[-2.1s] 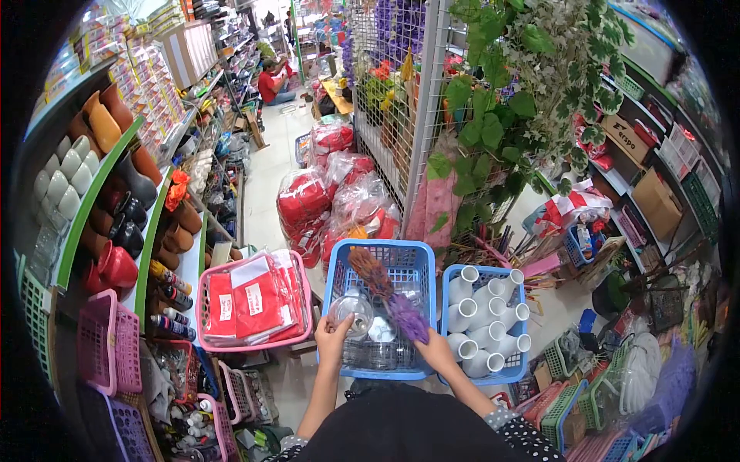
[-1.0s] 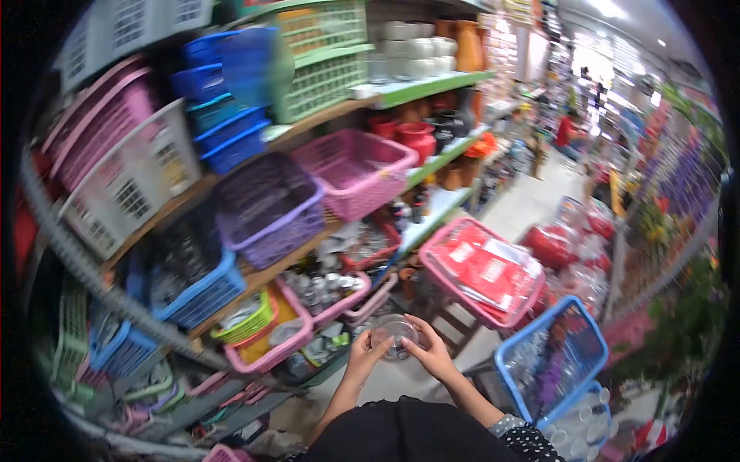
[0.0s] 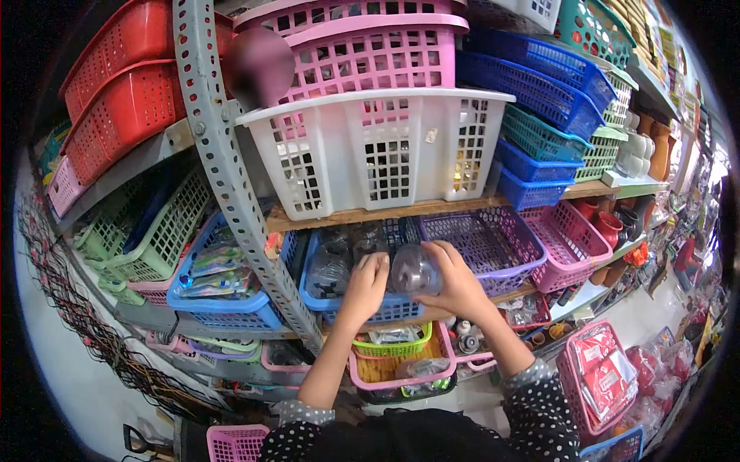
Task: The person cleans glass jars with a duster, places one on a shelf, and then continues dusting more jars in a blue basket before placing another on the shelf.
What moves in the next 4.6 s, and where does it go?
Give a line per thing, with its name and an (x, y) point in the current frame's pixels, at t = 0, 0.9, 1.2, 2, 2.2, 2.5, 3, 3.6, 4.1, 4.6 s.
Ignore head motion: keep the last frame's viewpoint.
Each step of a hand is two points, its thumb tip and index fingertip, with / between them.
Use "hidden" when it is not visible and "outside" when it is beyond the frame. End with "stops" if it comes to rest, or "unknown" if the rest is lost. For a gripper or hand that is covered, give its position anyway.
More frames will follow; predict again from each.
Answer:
clear glass jar: (416, 271) (403, 264) (405, 259) hidden hidden hidden hidden hidden hidden hidden
right hand: (419, 297)/(428, 244) (394, 252)/(388, 229) (405, 266)/(400, 251) (493, 420)/(500, 405) (530, 446)/(539, 434) outside unknown

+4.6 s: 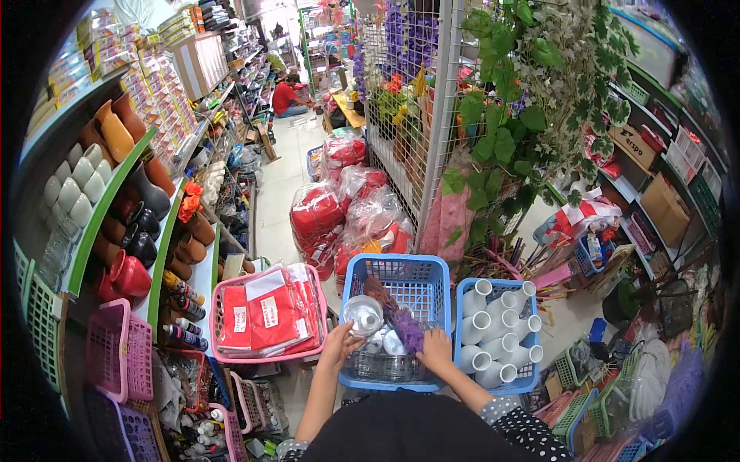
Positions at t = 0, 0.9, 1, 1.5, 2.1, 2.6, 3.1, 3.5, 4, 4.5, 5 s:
brown and purple feather duster: (397, 316) (420, 310) (412, 326) (408, 323) (425, 321) (400, 311) (407, 314) (417, 299) (403, 301) (424, 259) (440, 258)
clear glass jar: (363, 316) (384, 312) (385, 306) (386, 300) (377, 292) (387, 294) (389, 293) (381, 299) (388, 294) (392, 298) (405, 302)
left hand: (349, 323)/(354, 324) (371, 319)/(379, 319) (368, 316)/(374, 315) (370, 312)/(376, 311) (361, 301)/(369, 300) (370, 304)/(376, 303) (373, 303)/(378, 302) (370, 306)/(373, 305) (370, 302)/(375, 301) (382, 308)/(381, 307) (397, 327)/(398, 291)
right hand: (418, 356)/(428, 331) (464, 360)/(460, 339) (468, 363)/(464, 341) (462, 363)/(457, 341) (478, 366)/(475, 347) (453, 360)/(447, 335) (461, 360)/(458, 335) (460, 357)/(456, 331) (454, 354)/(447, 327) (452, 315)/(457, 290) (440, 278)/(432, 287)

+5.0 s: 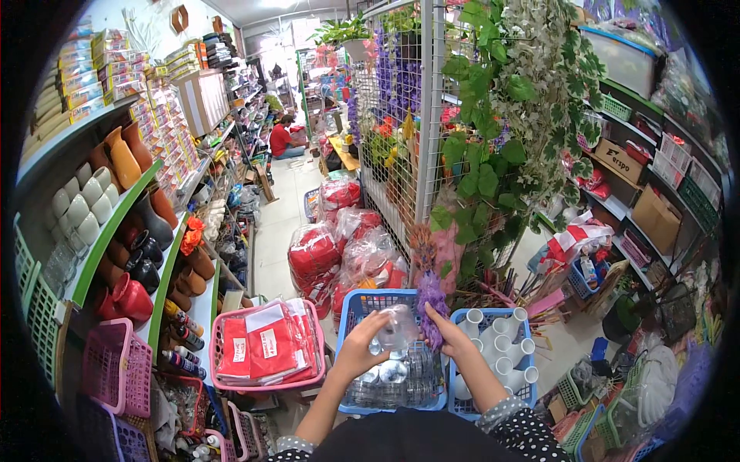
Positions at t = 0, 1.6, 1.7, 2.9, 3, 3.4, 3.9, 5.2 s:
brown and purple feather duster: (429, 289) (403, 330) (413, 343) (389, 315) (382, 332) (423, 337) (398, 332) (384, 310)
clear glass jar: (395, 327) (370, 326) (369, 318) (381, 328) (378, 325) (365, 325) (370, 330) (358, 323)
left hand: (389, 351)/(388, 316) (389, 336)/(363, 312) (379, 334)/(365, 314) (400, 344)/(372, 315) (391, 348)/(372, 319) (386, 337)/(356, 312) (391, 344)/(357, 314) (372, 335)/(349, 308)
right hand: (428, 305)/(421, 315) (456, 370)/(460, 361) (470, 375)/(472, 365) (433, 367)/(439, 356) (437, 371)/(442, 360) (467, 383)/(474, 377) (446, 376)/(453, 368) (418, 359)/(429, 353)

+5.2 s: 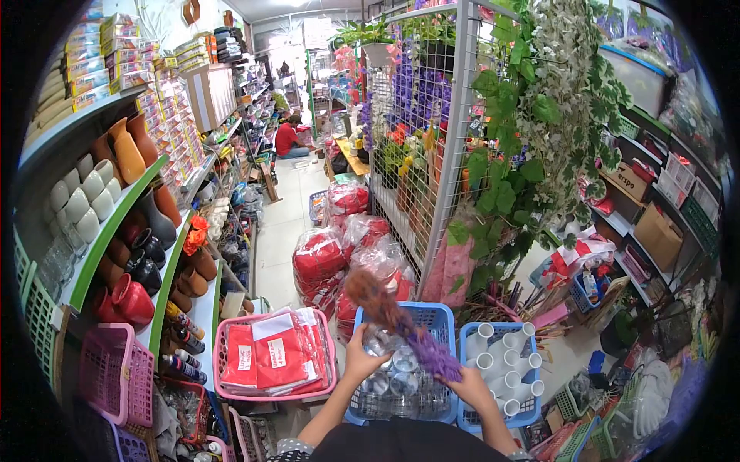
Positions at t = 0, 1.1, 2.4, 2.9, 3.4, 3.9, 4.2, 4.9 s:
brown and purple feather duster: (406, 327) (395, 358) (419, 335) (404, 356) (395, 367) (420, 347) (414, 349) (397, 358)
left hand: (393, 352)/(370, 324) (387, 349)/(373, 325) (391, 349)/(369, 329) (385, 357)/(365, 341) (387, 365)/(373, 342) (391, 361)/(367, 342) (374, 350)/(382, 339) (365, 342)/(389, 340)
right hand: (440, 376)/(448, 369) (451, 394)/(455, 380) (454, 392)/(460, 382) (447, 401)/(452, 390) (440, 407)/(449, 400) (442, 403)/(451, 397) (440, 405)/(445, 397) (440, 400)/(447, 390)

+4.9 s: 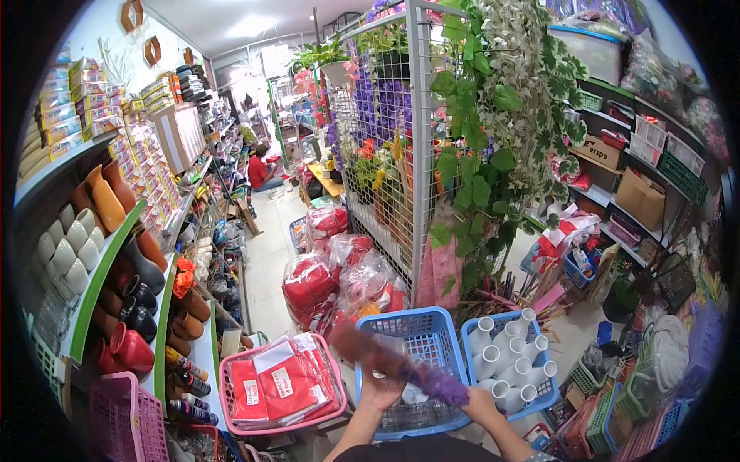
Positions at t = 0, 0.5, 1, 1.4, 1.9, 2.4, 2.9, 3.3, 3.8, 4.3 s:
brown and purple feather duster: (402, 366) (414, 344) (411, 361) (406, 372) stops
clear glass jar: (386, 356) (385, 357) (414, 383) (408, 409) outside hidden hidden hidden hidden hidden
left hand: (367, 356)/(391, 350) (366, 357)/(388, 350) (414, 390)/(411, 384) (412, 413)/(402, 407) (368, 459)/(353, 453) unknown
right hand: (454, 400)/(459, 389) (452, 395)/(456, 388) (445, 391)/(453, 383) (440, 393)/(444, 378) (366, 441)/(356, 437) unknown

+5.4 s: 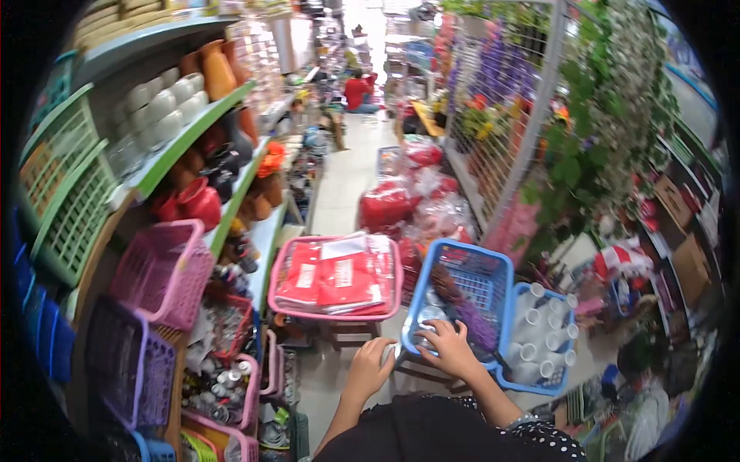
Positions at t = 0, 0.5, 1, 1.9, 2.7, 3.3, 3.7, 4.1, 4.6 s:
brown and purple feather duster: (464, 307) (464, 307) (464, 307) (464, 307) (496, 285) (498, 296) (483, 305) (508, 292) (490, 280)
clear glass jar: hidden (442, 307) (439, 294) (458, 275) (454, 273) (469, 271) (483, 277) (479, 257) (462, 245)
left hand: (392, 352)/(392, 343) (439, 328)/(436, 322) (434, 290)/(427, 296) (448, 282)/(432, 269) (441, 281)/(440, 275) (457, 278)/(456, 274) (468, 283)/(467, 277) (466, 264)/(465, 258) (458, 252)/(455, 245)
right hand: (420, 350)/(420, 336) (458, 337)/(459, 327) (445, 298)/(446, 290) (465, 282)/(476, 267) (487, 330)/(493, 325) (523, 357)/(526, 336) (528, 357)/(533, 334) (531, 352)/(537, 331) (522, 341)/(526, 322)

